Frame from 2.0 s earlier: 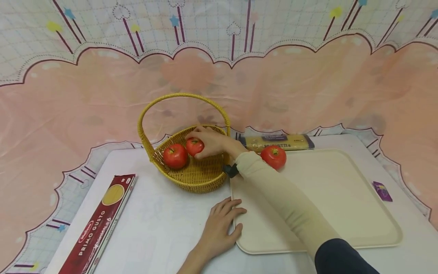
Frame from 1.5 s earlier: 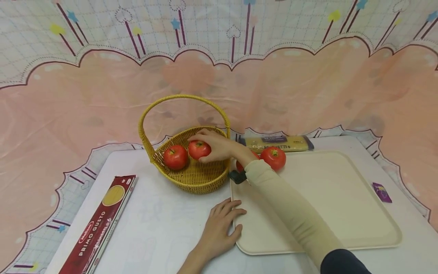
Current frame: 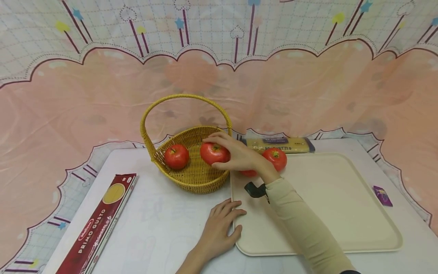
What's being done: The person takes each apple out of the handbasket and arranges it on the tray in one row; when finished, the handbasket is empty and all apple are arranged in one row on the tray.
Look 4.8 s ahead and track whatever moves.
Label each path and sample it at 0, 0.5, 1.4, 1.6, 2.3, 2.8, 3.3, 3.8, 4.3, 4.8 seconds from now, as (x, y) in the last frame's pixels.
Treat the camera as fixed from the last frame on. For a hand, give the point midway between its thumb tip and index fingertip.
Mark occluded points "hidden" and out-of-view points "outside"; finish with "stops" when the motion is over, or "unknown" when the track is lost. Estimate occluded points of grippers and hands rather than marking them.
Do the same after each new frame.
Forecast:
red apple: (214, 153) (222, 155) (237, 161) (242, 162) (252, 160) (262, 155) (272, 153) (279, 150) (284, 150) (289, 150)
right hand: (204, 153) (211, 156) (227, 161) (232, 162) (241, 160) (252, 155) (261, 151) (268, 148) (274, 147) (278, 147)

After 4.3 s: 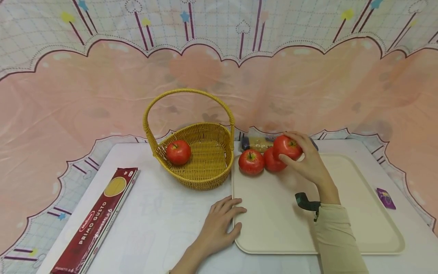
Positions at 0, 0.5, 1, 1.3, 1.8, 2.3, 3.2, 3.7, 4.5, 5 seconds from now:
red apple: (287, 148) (292, 149) (295, 149) (298, 148) (301, 150) (302, 153) (301, 157) stops
right hand: (277, 145) (281, 146) (285, 145) (288, 146) (291, 147) (291, 148) (289, 153) (289, 150) (270, 149) (256, 151)

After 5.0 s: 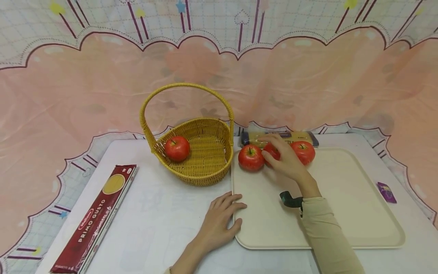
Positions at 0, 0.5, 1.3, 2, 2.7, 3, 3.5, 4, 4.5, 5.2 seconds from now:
right hand: (256, 147) (236, 151) (206, 143) (192, 143) (176, 146) (170, 146) (165, 149) (165, 154) (168, 155) (172, 150)

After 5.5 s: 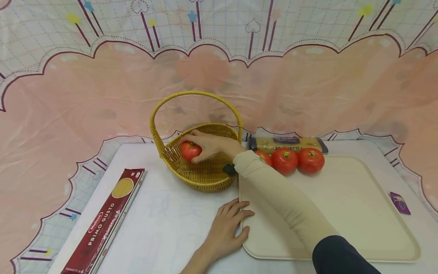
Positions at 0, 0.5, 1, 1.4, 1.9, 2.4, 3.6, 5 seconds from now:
red apple: (192, 151) (200, 151) (208, 152) (215, 153) (222, 155) (229, 155) (253, 162) (288, 154)
right hand: (182, 153) (190, 152) (198, 153) (204, 155) (210, 156) (218, 157) (243, 162) (276, 152)

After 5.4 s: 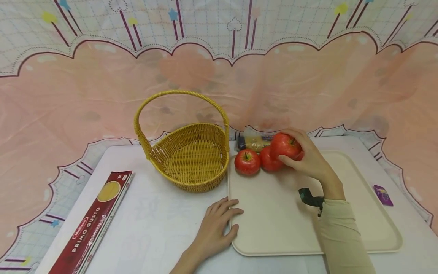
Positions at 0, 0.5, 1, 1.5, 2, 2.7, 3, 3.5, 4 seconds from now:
red apple: (285, 147) (297, 144) (306, 144) (310, 142) (316, 143) (323, 147) (324, 151) stops
right hand: (275, 145) (287, 142) (296, 140) (301, 139) (306, 138) (314, 140) (314, 145) (313, 148) (315, 148)

